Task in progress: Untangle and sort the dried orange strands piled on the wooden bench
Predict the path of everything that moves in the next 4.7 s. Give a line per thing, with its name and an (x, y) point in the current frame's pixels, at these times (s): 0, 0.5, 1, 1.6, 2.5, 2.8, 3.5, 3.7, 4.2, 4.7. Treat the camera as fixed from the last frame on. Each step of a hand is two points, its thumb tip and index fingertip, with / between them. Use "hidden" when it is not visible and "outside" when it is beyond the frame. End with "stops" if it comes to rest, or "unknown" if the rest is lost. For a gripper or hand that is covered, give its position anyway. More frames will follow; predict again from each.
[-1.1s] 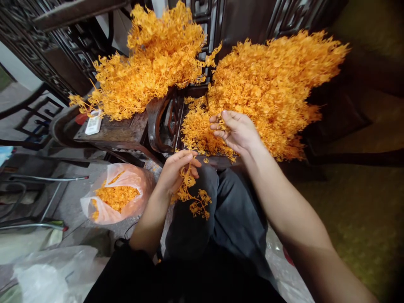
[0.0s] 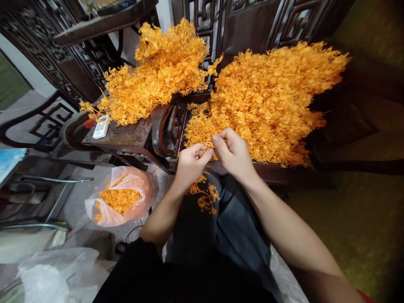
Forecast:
branching orange sprig: (205, 190) (199, 197) (198, 195) (204, 189) (212, 191) (201, 189) (202, 183) (203, 187) (242, 178) (246, 188)
left hand: (215, 149)/(208, 158) (218, 166)/(213, 173) (215, 164)/(209, 167) (208, 146)/(216, 150) (218, 171)/(219, 171) (190, 158)/(189, 158) (193, 148)/(189, 146) (192, 147)/(190, 145) (187, 191)/(191, 158) (231, 187)/(231, 174)
right hand: (211, 136)/(216, 146) (228, 112)/(230, 117) (206, 114)/(207, 117) (280, 183)/(282, 184) (223, 175)/(223, 179) (255, 167)/(262, 163) (212, 132)/(202, 133) (214, 186)/(202, 175) (252, 148)/(254, 141) (244, 175)/(222, 144)

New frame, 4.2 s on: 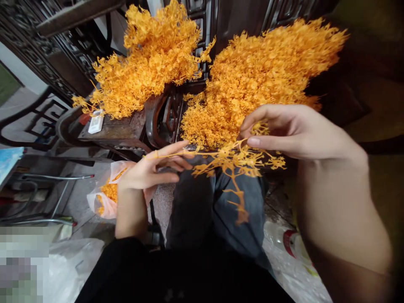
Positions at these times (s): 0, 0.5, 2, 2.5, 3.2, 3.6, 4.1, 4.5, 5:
branching orange sprig: (232, 162) (234, 171) (208, 169) (209, 170) (201, 174) (207, 175) (205, 168) (206, 170) (216, 174)
left hand: (180, 177)/(184, 146) (221, 170)/(220, 158) (206, 179)/(204, 180) (204, 176)/(203, 167) (185, 163)/(184, 167) (201, 170)/(195, 174) (196, 164)/(192, 169) (202, 165)/(198, 169) (216, 174)/(204, 180)
right hand: (241, 132)/(244, 125) (232, 158)/(213, 131) (224, 183)/(220, 186) (234, 171)/(232, 166) (203, 181)/(207, 187) (208, 160)/(209, 162) (218, 164)/(221, 171) (215, 160)/(213, 162) (235, 147)/(233, 158)

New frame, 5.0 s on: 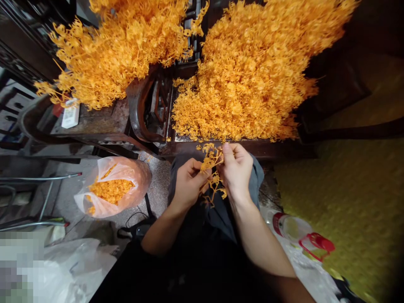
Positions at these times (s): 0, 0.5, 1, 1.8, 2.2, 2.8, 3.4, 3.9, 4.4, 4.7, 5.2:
branching orange sprig: (212, 168) (209, 181) (204, 187) (198, 168) (209, 162) (189, 181) (191, 174) (198, 187) (197, 182) (203, 176) (194, 174)
left hand: (213, 170)/(200, 176) (205, 171)/(199, 175) (201, 177)/(193, 178) (182, 153)/(181, 155) (181, 154)/(179, 157) (169, 188)/(167, 180) (186, 209)/(190, 203) (200, 190)/(199, 181) (194, 173)/(189, 171) (205, 179)/(205, 175) (200, 177)/(202, 176)
right hand: (232, 138)/(230, 150) (220, 149)/(213, 149) (247, 123)/(248, 139) (241, 145)/(232, 138) (248, 149)/(248, 160) (237, 167)/(230, 164) (207, 174)/(209, 184) (207, 189)/(211, 194) (209, 179)/(215, 188) (200, 176)/(205, 184) (201, 173)/(207, 185)

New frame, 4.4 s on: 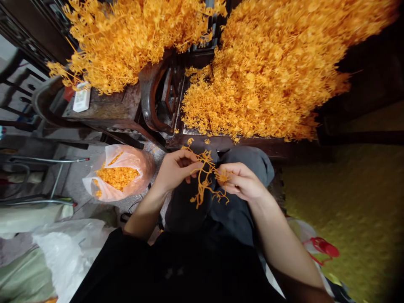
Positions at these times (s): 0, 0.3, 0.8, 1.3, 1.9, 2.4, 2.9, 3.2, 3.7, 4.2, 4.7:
branching orange sprig: (206, 175) (212, 169) (203, 166) (236, 155) (214, 183) (227, 171) (213, 172) (210, 168) (216, 171) (213, 168) (224, 173)
left hand: (204, 165)/(198, 163) (214, 172)/(215, 168) (210, 170)/(211, 169) (173, 160)/(176, 163) (221, 177)/(228, 161) (196, 160)/(201, 156) (218, 170)/(221, 166) (219, 173)/(221, 173) (208, 163)/(209, 168) (218, 171)/(218, 175) (222, 182)/(219, 186)
right hand: (219, 173)/(223, 182) (209, 169)/(213, 178) (210, 165)/(215, 179) (249, 156)/(245, 165) (223, 176)/(223, 187) (237, 170)/(237, 179) (222, 172)/(218, 177) (219, 174)/(218, 182) (228, 173)/(230, 183) (218, 169)/(221, 181) (244, 163)/(238, 172)

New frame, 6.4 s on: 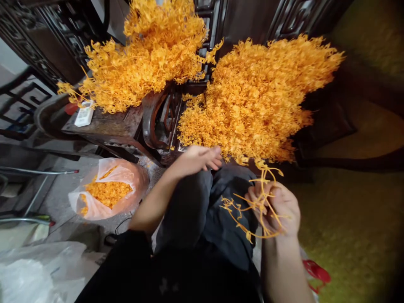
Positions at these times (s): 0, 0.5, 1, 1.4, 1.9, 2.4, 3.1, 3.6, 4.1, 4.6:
branching orange sprig: (254, 205) (219, 193) (219, 194) (202, 191) (200, 205) (194, 211) (179, 220) (179, 223) (178, 221) (228, 180)
left hand: (222, 141)/(223, 155) (226, 165)/(225, 167) (230, 180)/(221, 171) (204, 157)/(204, 162) (216, 180)/(212, 195) (220, 193)/(210, 206) (213, 208)/(202, 216) (210, 200)/(205, 212) (204, 189)/(205, 201) (195, 131)/(203, 139)
right hand: (269, 188)/(259, 197) (231, 182)/(226, 192) (223, 181)/(223, 175) (234, 200)/(232, 206) (275, 158)/(264, 163) (221, 163)/(225, 171) (227, 157)/(225, 163) (190, 112)/(189, 103) (187, 120)/(189, 101) (226, 208)/(214, 199)

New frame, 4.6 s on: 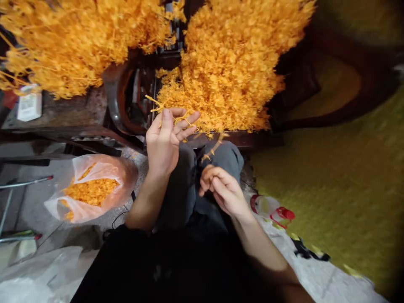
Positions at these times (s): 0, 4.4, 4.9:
right hand: (213, 181)/(201, 176) (43, 81)/(16, 34) unknown

